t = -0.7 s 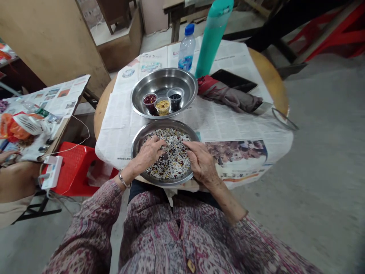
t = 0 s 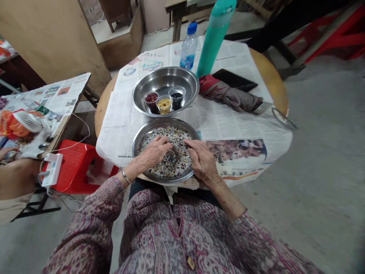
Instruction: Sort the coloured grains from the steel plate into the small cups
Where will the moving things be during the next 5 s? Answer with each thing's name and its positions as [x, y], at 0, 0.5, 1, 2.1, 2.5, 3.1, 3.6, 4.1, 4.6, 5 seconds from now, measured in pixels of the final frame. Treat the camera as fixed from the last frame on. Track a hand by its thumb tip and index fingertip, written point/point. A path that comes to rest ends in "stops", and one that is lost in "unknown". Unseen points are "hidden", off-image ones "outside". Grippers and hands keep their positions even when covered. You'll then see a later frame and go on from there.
left hand: [166, 149]/[172, 150] [160, 167]/[163, 160] [170, 149]/[171, 136] [140, 142]/[143, 130] [139, 144]/[144, 137] stops
right hand: [189, 150]/[182, 142] [189, 150]/[182, 142] [189, 150]/[181, 141] [174, 148]/[173, 141] [159, 160]/[153, 161] [161, 165]/[158, 167] [166, 157]/[160, 155] [159, 159]/[155, 161] [164, 153]/[161, 155] [170, 163]/[166, 163]

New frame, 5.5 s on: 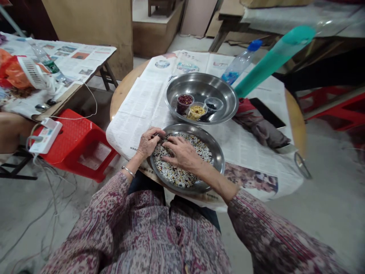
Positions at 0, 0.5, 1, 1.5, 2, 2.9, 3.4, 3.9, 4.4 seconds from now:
right hand: [164, 156]/[162, 149] [172, 174]/[166, 174] [160, 160]/[156, 153] [182, 179]/[179, 181] [171, 155]/[171, 147] [175, 174]/[167, 176] [173, 152]/[172, 144] [187, 169]/[184, 174] [186, 155]/[184, 152]

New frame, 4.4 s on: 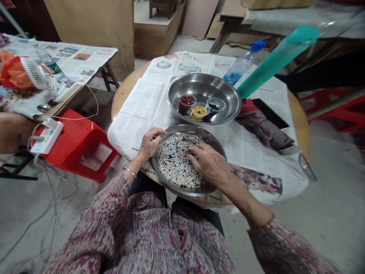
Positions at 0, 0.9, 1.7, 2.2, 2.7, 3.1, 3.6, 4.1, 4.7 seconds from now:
left hand: [158, 138]/[166, 135] [159, 139]/[166, 135] [158, 138]/[165, 134] [158, 138]/[164, 135] [158, 138]/[164, 135] [158, 138]/[164, 134] [158, 138]/[164, 134] [158, 138]/[164, 134] [165, 135]/[169, 132]
right hand: [188, 155]/[186, 152] [186, 158]/[179, 159] [197, 149]/[193, 145] [187, 171]/[180, 171] [183, 157]/[179, 149] [174, 161]/[166, 158] [182, 156]/[174, 155] [159, 151]/[161, 143] [200, 170]/[198, 158]

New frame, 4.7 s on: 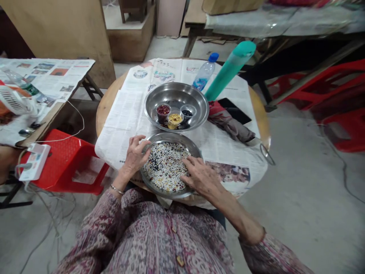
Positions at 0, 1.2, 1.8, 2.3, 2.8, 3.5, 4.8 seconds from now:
left hand: [149, 147]/[151, 144] [165, 165]/[166, 156] [166, 188]/[174, 188] [169, 172]/[174, 175] [167, 167]/[173, 161] [156, 180]/[168, 177] [178, 184]/[180, 182]
right hand: [183, 173]/[180, 162] [173, 162]/[171, 153] [184, 175]/[175, 169] [184, 174]/[177, 170] [177, 166]/[171, 159] [178, 179]/[168, 175] [193, 172]/[187, 173]

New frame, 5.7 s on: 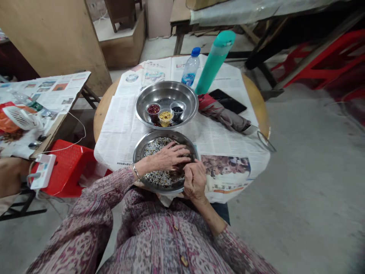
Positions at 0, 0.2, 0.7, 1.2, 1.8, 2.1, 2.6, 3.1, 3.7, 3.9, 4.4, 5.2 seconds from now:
left hand: [179, 168]/[189, 161] [177, 154]/[179, 152] [159, 176]/[161, 164] [180, 156]/[185, 150] [168, 152]/[171, 146] [160, 165]/[160, 159] [175, 160]/[179, 152] [164, 176]/[167, 171] [169, 160]/[173, 157] [161, 158]/[166, 160] [162, 167]/[163, 156] [159, 178]/[161, 182]

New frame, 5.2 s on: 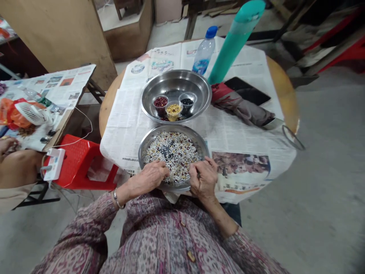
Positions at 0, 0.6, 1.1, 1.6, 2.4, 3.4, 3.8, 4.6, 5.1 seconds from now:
left hand: [164, 175]/[166, 179] [167, 145]/[170, 140] [172, 159]/[177, 154] [172, 152]/[177, 152] [168, 146]/[173, 148] [158, 164]/[159, 158] [168, 148]/[177, 146] [183, 159]/[192, 159] [177, 152]/[180, 152]

